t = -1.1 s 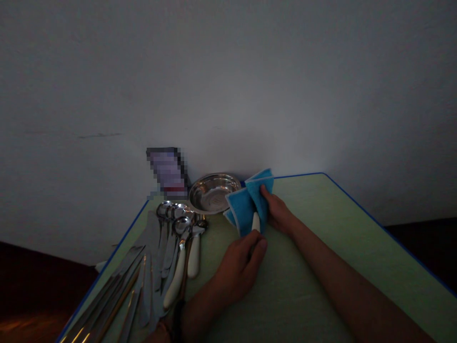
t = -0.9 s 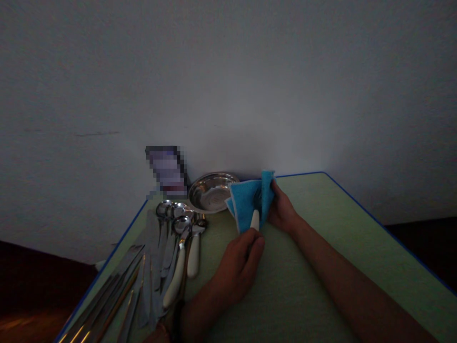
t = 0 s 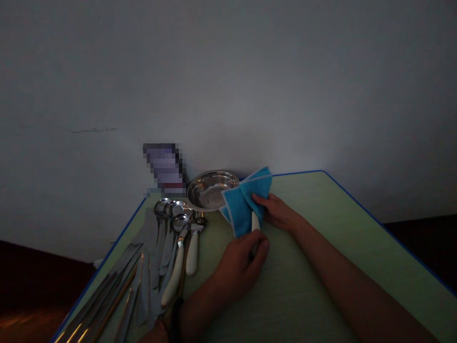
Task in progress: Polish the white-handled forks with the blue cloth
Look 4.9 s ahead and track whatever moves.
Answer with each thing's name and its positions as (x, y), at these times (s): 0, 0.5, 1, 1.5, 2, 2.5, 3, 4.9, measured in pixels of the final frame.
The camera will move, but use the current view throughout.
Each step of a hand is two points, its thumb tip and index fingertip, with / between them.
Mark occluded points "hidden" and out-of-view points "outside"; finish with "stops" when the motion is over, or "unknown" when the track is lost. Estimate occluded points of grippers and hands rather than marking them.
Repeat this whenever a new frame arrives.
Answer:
white-handled fork: (255, 218) (255, 218) (257, 220) (257, 221) (256, 220) (256, 220) (256, 220) (249, 204)
blue cloth: (247, 200) (247, 200) (248, 200) (248, 200) (247, 200) (247, 201) (246, 201) (254, 191)
left hand: (268, 243)/(268, 253) (269, 244)/(269, 254) (270, 247)/(270, 257) (270, 248)/(270, 258) (269, 246)/(268, 256) (270, 247)/(268, 257) (269, 247)/(268, 256) (247, 226)/(246, 204)
right hand: (251, 196)/(247, 195) (253, 191)/(247, 193) (255, 188)/(247, 191) (255, 189)/(248, 192) (251, 196)/(247, 196) (251, 196)/(247, 196) (255, 203)/(255, 201) (276, 176)/(259, 183)

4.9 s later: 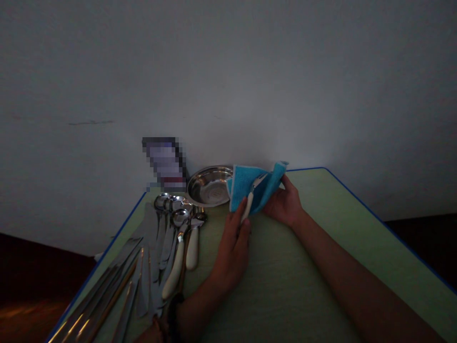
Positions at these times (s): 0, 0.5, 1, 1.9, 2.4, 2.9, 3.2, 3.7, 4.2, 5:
white-handled fork: (250, 199) (255, 202) (255, 204) (257, 206) (258, 205) (257, 207) (257, 207) (256, 208) (255, 207) (254, 201)
left hand: (248, 221)/(247, 200) (251, 226)/(251, 202) (253, 226)/(250, 205) (256, 224)/(254, 207) (256, 224)/(254, 207) (256, 223)/(255, 208) (256, 224)/(255, 209) (257, 224)/(258, 209) (247, 217)/(259, 237) (251, 218)/(260, 218)
right hand: (278, 172)/(261, 178) (270, 179)/(265, 182) (271, 178)/(257, 184) (264, 181)/(257, 185) (276, 171)/(254, 181) (268, 174)/(255, 182) (266, 175)/(256, 184) (267, 175)/(256, 185) (275, 174)/(260, 177) (264, 188)/(264, 183)

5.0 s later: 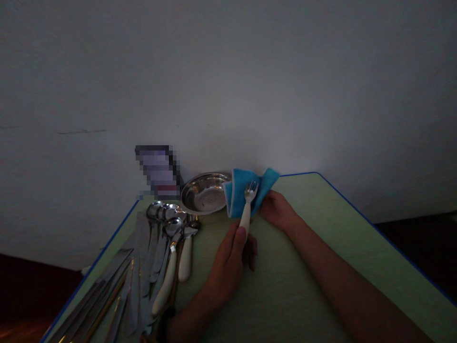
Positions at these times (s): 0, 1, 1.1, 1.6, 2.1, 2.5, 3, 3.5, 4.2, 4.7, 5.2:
white-handled fork: (247, 209) (253, 222) (254, 223) (256, 218) (257, 214) (253, 217) (257, 216) (256, 215) stops
blue cloth: (250, 192) (242, 205) stops
left hand: (245, 226)/(254, 225) (254, 233)/(260, 245) (257, 236)/(261, 247) (260, 236)/(259, 255) (259, 237)/(261, 251) (256, 234)/(259, 247) (260, 240)/(259, 257) (261, 239)/(260, 256) (261, 239)/(259, 256) (252, 231)/(256, 245) (249, 241)/(258, 246)
right hand: (258, 195)/(258, 189) (251, 195)/(249, 199) (248, 199)/(246, 199) (256, 185)/(244, 194) (257, 184)/(248, 193) (250, 191)/(245, 197) (258, 182)/(245, 191) (254, 187)/(243, 194) stops

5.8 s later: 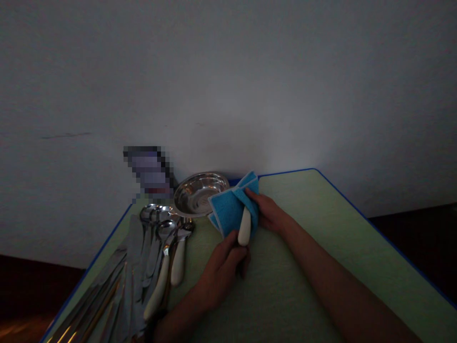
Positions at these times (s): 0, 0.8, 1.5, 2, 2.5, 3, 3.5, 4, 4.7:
white-handled fork: (246, 215) (242, 220) (238, 224) (236, 221) (234, 217) (239, 226) (238, 226) (232, 213) (226, 211)
blue cloth: (235, 206) (237, 205) (238, 202) (239, 198) (246, 201) (232, 211) (231, 212) (247, 202) (241, 212)
left hand: (245, 245)/(247, 257) (239, 239)/(238, 268) (238, 237)/(238, 261) (236, 237)/(237, 259) (236, 236)/(239, 258) (245, 237)/(246, 254) (243, 236)/(246, 253) (237, 233)/(243, 247) (231, 230)/(239, 238)
right hand: (244, 189)/(236, 193) (252, 182)/(240, 193) (249, 184)/(242, 191) (256, 180)/(243, 185) (262, 179)/(242, 186) (237, 205)/(235, 202) (240, 208)/(237, 204) (265, 180)/(246, 173) (251, 186)/(239, 181)

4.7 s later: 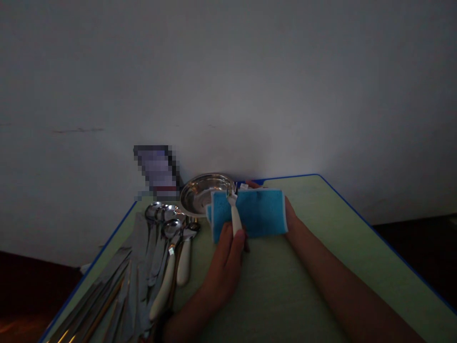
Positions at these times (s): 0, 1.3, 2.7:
white-handled fork: (235, 212) (251, 219) (246, 218)
blue cloth: (248, 213) (254, 218) (246, 225)
left hand: (241, 230)/(247, 238) (250, 237)/(256, 250) (248, 235)/(253, 250)
right hand: (259, 188)/(247, 182) (254, 198)/(247, 191) (249, 207)/(241, 197)

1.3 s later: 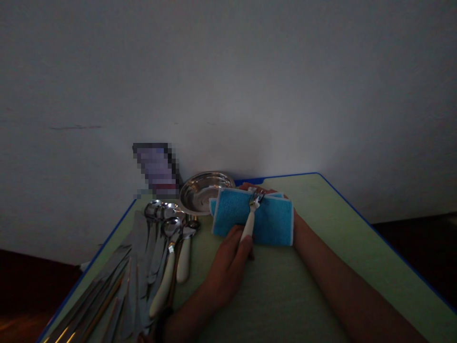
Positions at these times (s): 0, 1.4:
blue cloth: (253, 217) (246, 224)
right hand: (254, 197)/(246, 190) (248, 206)/(240, 196)

